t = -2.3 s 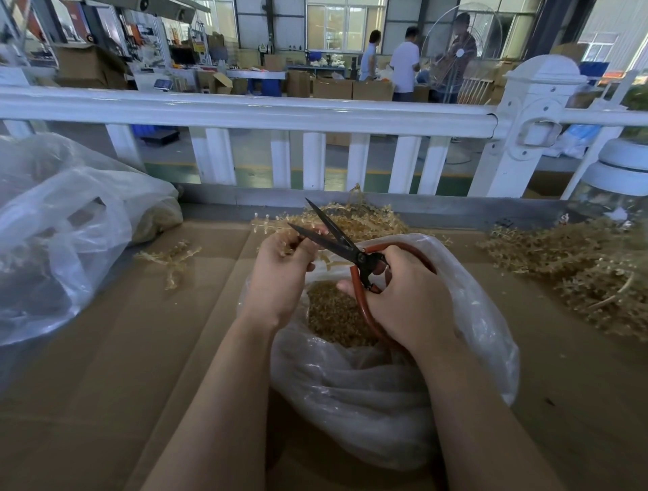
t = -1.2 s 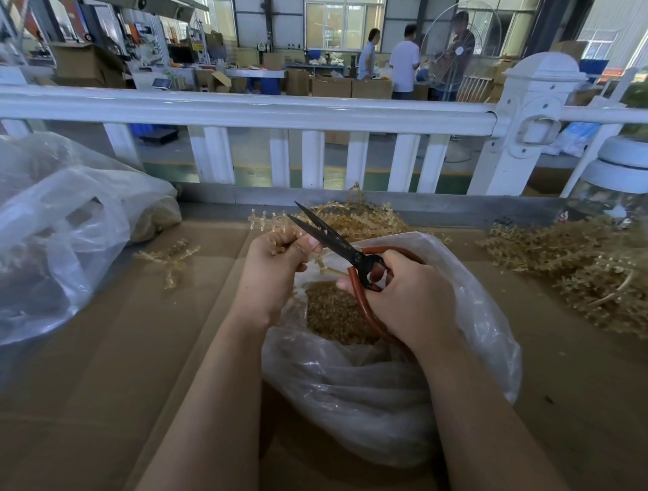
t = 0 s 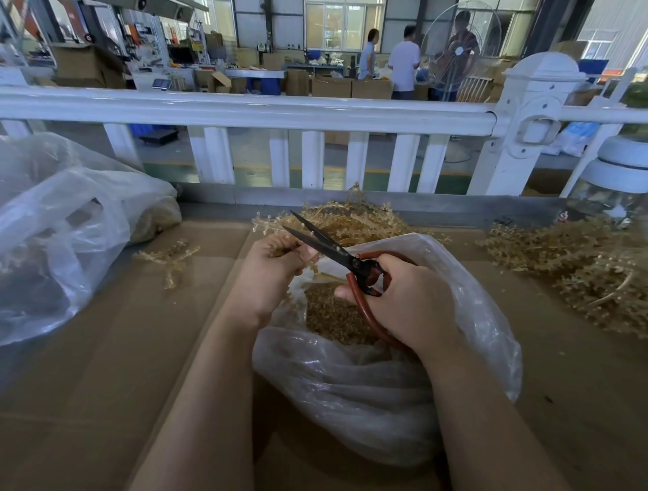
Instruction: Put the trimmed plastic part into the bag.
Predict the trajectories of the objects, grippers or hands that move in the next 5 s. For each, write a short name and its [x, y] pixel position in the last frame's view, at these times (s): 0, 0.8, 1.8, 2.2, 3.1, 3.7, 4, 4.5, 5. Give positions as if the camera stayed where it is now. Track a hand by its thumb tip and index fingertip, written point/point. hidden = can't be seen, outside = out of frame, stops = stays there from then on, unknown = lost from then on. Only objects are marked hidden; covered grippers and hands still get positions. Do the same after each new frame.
gold plastic sprig: [292, 243] [302, 239] [306, 255] [306, 254] [312, 256] stops
left hand: [311, 250]/[321, 253] [308, 244]/[311, 244] [312, 235]/[318, 238] [311, 237]/[314, 243] [321, 242]/[327, 243] [326, 253]/[335, 244] [327, 250]/[331, 250] [326, 251]/[334, 248] [319, 242]/[319, 240]
right hand: [338, 284]/[357, 272] [337, 283]/[359, 274] [340, 280]/[364, 277] [338, 282]/[364, 276] [341, 276]/[371, 278] [340, 278]/[374, 274] [339, 279]/[370, 275] [339, 280]/[364, 270] [342, 275]/[369, 272]

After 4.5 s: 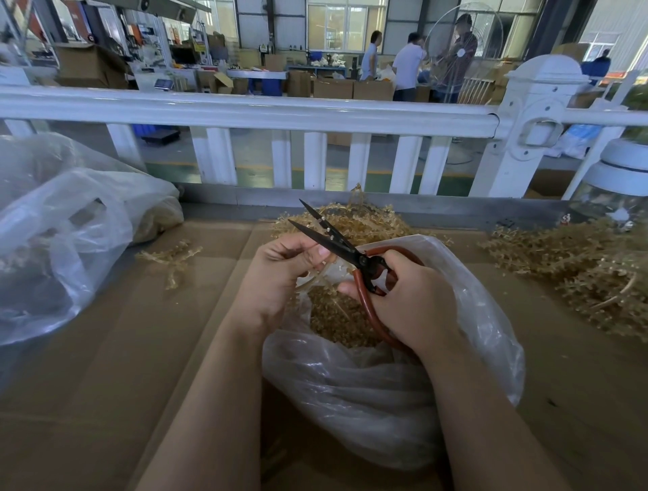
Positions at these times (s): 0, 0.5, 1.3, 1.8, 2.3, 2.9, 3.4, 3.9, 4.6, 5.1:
red-handled scissors: [364, 262] [366, 261] [364, 262] [364, 261] [366, 260] [364, 260] [364, 261] [364, 261] [385, 244] [388, 242]
gold plastic sprig: [316, 265] [316, 260] [316, 261] [316, 261] [325, 263] [323, 263] [323, 266] [324, 266] [331, 256] [324, 267]
left hand: [329, 252]/[337, 249] [322, 243]/[322, 241] [324, 247]/[328, 247] [324, 245]/[322, 249] [324, 244]/[325, 247] [324, 242]/[329, 239] [326, 247]/[331, 245] [327, 245]/[332, 243] [317, 239]/[322, 240] [337, 242]/[341, 258]
right hand: [342, 281]/[366, 271] [345, 276]/[371, 273] [345, 279]/[365, 266] [344, 277]/[372, 279] [346, 276]/[369, 269] [344, 277]/[370, 272] [343, 279]/[364, 267] [342, 278]/[370, 277] [358, 261]/[365, 266] [369, 260]/[373, 273]

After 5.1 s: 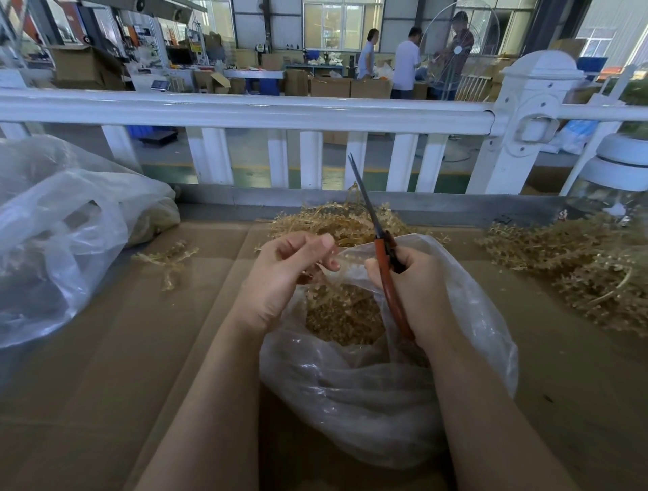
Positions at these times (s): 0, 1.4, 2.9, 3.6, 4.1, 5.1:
red-handled scissors: [384, 241] [371, 247] [354, 260] stops
gold plastic sprig: [319, 266] [259, 239] [295, 224] [292, 221] [289, 221] [301, 223]
left hand: [332, 241]/[336, 257] [286, 226]/[294, 232] [314, 241]/[316, 228] [313, 238]/[315, 225] [313, 238]/[313, 226] [320, 247]/[319, 238]
right hand: [365, 258]/[369, 272] [341, 268]/[369, 248] [333, 286]/[363, 266] [331, 287]/[365, 276] [333, 286]/[370, 280] [333, 280]/[374, 272]

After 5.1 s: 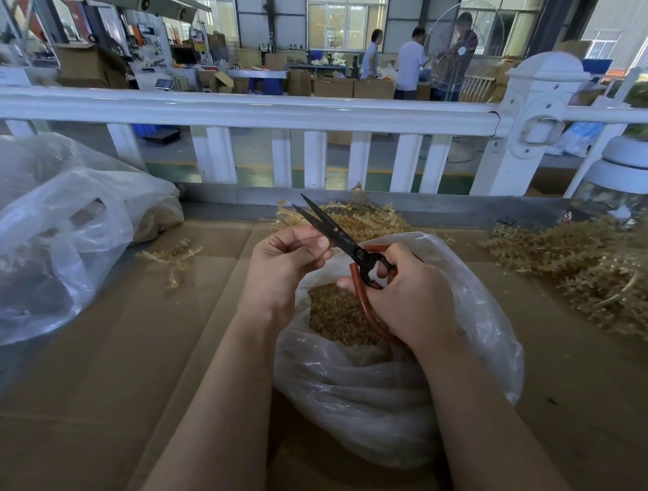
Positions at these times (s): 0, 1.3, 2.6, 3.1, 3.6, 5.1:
red-handled scissors: [362, 257] [380, 239] [363, 260] [362, 259] [363, 259] [378, 245]
gold plastic sprig: [306, 223] [335, 231] [316, 226] [321, 230] [317, 227] [343, 246]
left hand: [325, 246]/[324, 238] [339, 247]/[341, 254] [316, 243]/[331, 235] [316, 238]/[321, 242] [320, 241]/[328, 245] [352, 264]/[349, 264]
right hand: [338, 279]/[379, 272] [360, 253]/[369, 263] [339, 278]/[365, 264] [338, 279]/[370, 274] [341, 278]/[372, 271] [359, 257]/[371, 280]

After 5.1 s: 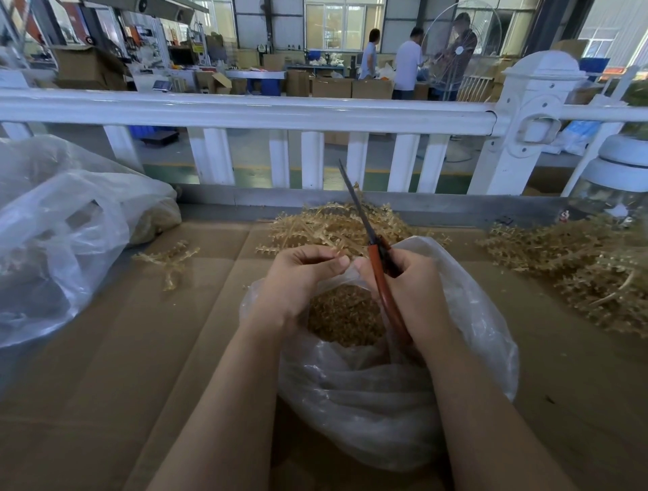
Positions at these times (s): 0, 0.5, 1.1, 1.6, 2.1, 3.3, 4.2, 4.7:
red-handled scissors: [375, 245] [371, 244] [358, 259] stops
gold plastic sprig: [339, 246] [337, 237] [320, 236] [324, 238] [325, 239] [323, 244] stops
left hand: [349, 265]/[345, 265] [340, 248]/[338, 254] [311, 245]/[317, 248] [319, 240]/[323, 245] [320, 244]/[323, 250] [307, 234]/[317, 233] [311, 251]/[328, 248] [311, 254]/[328, 248]
right hand: [356, 257]/[368, 280] [355, 259]/[362, 274] [335, 281]/[361, 258] [338, 276]/[366, 270] [336, 277]/[365, 275] stops

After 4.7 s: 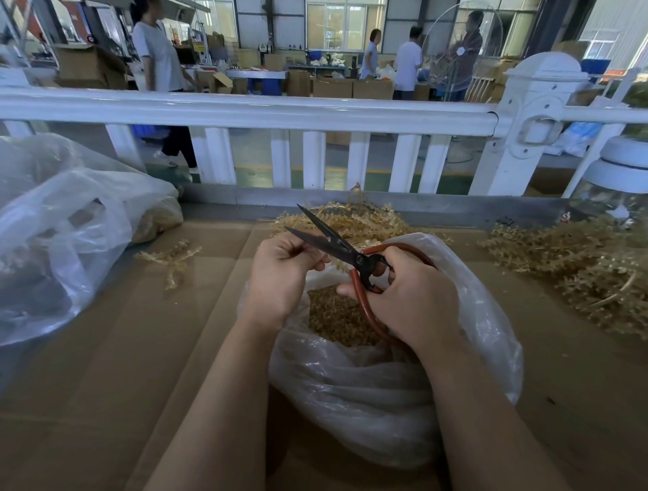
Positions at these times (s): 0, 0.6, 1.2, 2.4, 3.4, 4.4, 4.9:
red-handled scissors: [361, 262] [361, 263] [399, 237] [386, 241] [402, 234] [394, 238] [393, 239]
gold plastic sprig: [326, 247] [328, 248] [351, 235] [345, 229] [193, 252] [189, 267] [189, 267]
left hand: [313, 254]/[331, 249] [314, 250]/[328, 249] [307, 235]/[317, 234] [340, 250]/[323, 231] [208, 259]/[192, 231] [316, 272]/[311, 259] [324, 244]/[319, 248]
right hand: [337, 280]/[368, 270] [338, 281]/[367, 277] [380, 244]/[373, 260] [359, 267]/[362, 263] [377, 254]/[373, 259] [370, 256]/[370, 264] [367, 256]/[368, 267]

